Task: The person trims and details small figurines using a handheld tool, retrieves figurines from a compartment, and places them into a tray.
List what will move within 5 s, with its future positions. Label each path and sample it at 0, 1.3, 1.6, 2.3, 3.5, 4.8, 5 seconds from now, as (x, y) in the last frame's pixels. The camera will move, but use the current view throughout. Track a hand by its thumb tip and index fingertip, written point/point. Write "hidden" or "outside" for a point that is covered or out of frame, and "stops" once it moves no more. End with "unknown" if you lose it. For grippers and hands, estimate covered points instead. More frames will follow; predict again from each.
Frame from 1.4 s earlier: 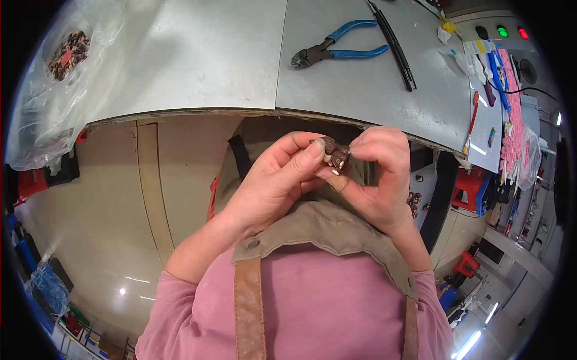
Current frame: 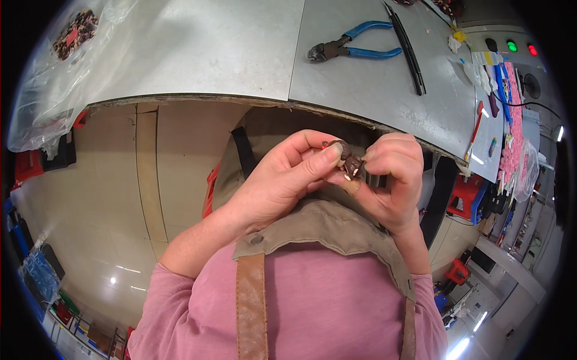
small brown figurine with red bow: (347, 159) (339, 168) (331, 147) (359, 143) (339, 158) (327, 153) (329, 154)
left hand: (325, 142)/(337, 138) (338, 166)/(356, 150) unknown
right hand: (331, 175)/(364, 160) (349, 187)/(354, 189) (345, 168)/(347, 165) (350, 163)/(374, 158) (328, 169)/(352, 149) (345, 180)/(360, 148) (346, 179)/(355, 150)

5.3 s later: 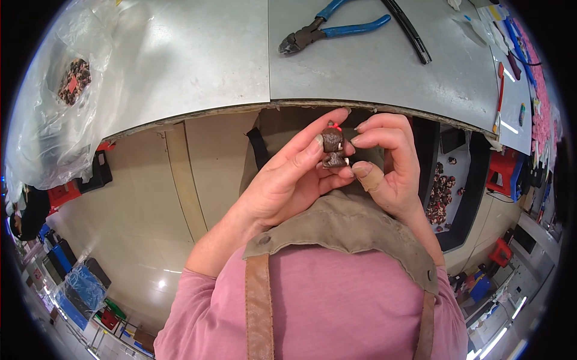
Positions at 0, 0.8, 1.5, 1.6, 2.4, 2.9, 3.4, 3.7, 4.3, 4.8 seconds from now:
small brown figurine with red bow: (333, 147) (332, 149) (329, 161) (330, 162) (329, 168) (327, 177) (331, 172) (340, 164) (352, 158) (353, 162)
left hand: (315, 136)/(338, 112) (330, 160)/(336, 122) (335, 180)/(339, 129) (336, 180)/(339, 131) (335, 186)/(334, 136) (335, 198)/(337, 150) (340, 194)/(343, 143) (345, 183)/(348, 135) (338, 161)/(349, 130) (333, 147)/(354, 138)
right hand: (347, 173)/(357, 139) (347, 174)/(346, 138) (344, 185)/(344, 149) (343, 185)/(345, 151) (347, 190)/(344, 159) (346, 198)/(345, 170) (351, 194)/(347, 165) (350, 189)/(356, 160) (361, 173)/(366, 152) (357, 180)/(364, 154)

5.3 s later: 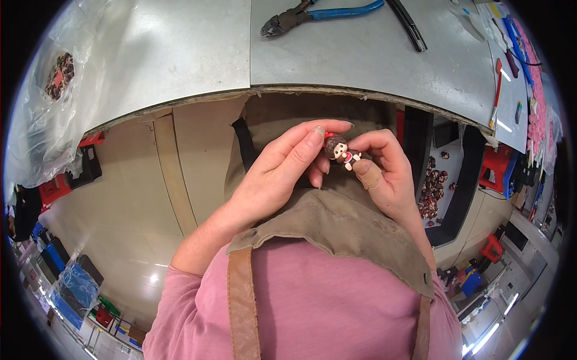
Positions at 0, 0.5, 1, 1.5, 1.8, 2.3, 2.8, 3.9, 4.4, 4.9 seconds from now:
small brown figurine with red bow: (341, 151) (343, 152) (338, 153) (334, 152) (333, 152) (331, 157) stops
left hand: (320, 129)/(344, 128) (323, 133)/(343, 132) (320, 124)/(343, 142) (315, 118)/(339, 148) (313, 117)/(336, 152) (317, 118)/(333, 153) (325, 121)/(338, 153) (327, 124)/(348, 140) (330, 130)/(346, 144) (323, 127)/(345, 135)
right hand: (351, 165)/(352, 145) (355, 155)/(350, 147) (354, 150)/(348, 152) (352, 150)/(344, 155) (349, 151)/(343, 156) (338, 175)/(343, 147) (336, 175)/(344, 153) (334, 181)/(345, 151) stops

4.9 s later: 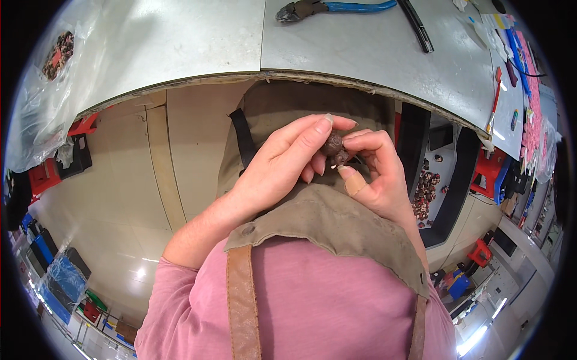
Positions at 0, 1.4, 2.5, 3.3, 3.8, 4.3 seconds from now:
small brown figurine with red bow: (335, 149) (442, 193) hidden hidden hidden hidden
left hand: (327, 117)/(347, 129) (399, 141)/(394, 125) (250, 16)/outside (284, 7)/outside (276, 9)/outside outside
right hand: (337, 173)/(348, 144) (436, 181)/(440, 183) unknown

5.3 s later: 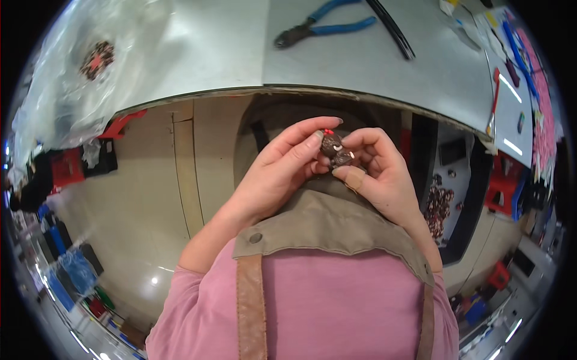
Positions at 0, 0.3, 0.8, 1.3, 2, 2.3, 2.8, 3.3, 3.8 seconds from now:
small brown figurine with red bow: (336, 150) (351, 159) (349, 153) (352, 157) (350, 159) (348, 154) (348, 159) (349, 160) (342, 160)
left hand: (318, 135)/(334, 120) (338, 143)/(351, 130) (335, 139)/(351, 129) (344, 162)/(356, 134) (347, 171)/(353, 139) (343, 165)/(356, 135) (343, 165)/(357, 133) (342, 160)/(357, 132) (339, 149)/(357, 135)
right hand: (339, 172)/(345, 141) (350, 179)/(358, 152) (350, 173)/(355, 149) (353, 174)/(354, 151) (350, 176)/(359, 152) (357, 176)/(365, 157) (366, 157)/(365, 147) (380, 145)/(385, 137) (387, 147)/(384, 138)

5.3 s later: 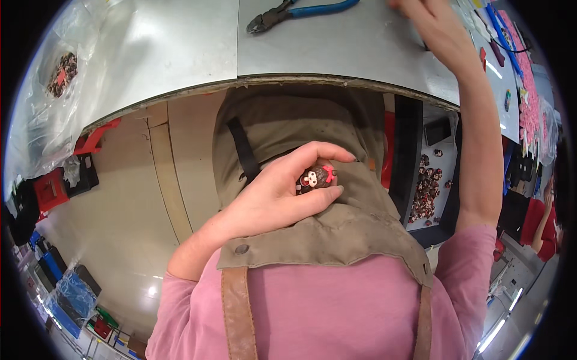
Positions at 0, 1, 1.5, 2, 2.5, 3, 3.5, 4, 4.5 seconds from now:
small brown figurine with red bow: (315, 178) (331, 191) (328, 193) (331, 193) (333, 193) (335, 195) (320, 190) (328, 192) (335, 193)
black utility knife: (422, 38) (356, 185) (354, 189) (356, 189) (358, 191) (355, 189) (351, 187) (356, 191) (367, 190)
left hand: (335, 191)/(344, 160) (328, 204)/(353, 144) (326, 207)/(352, 148) (329, 207)/(355, 148) (330, 207)/(356, 150) (331, 209)/(358, 152) (319, 203)/(349, 144) (324, 204)/(352, 148) (328, 209)/(355, 151)
right hand: outside (354, 196)/(364, 178) (348, 203)/(366, 184) (350, 203)/(374, 182) (352, 204)/(376, 184) unknown

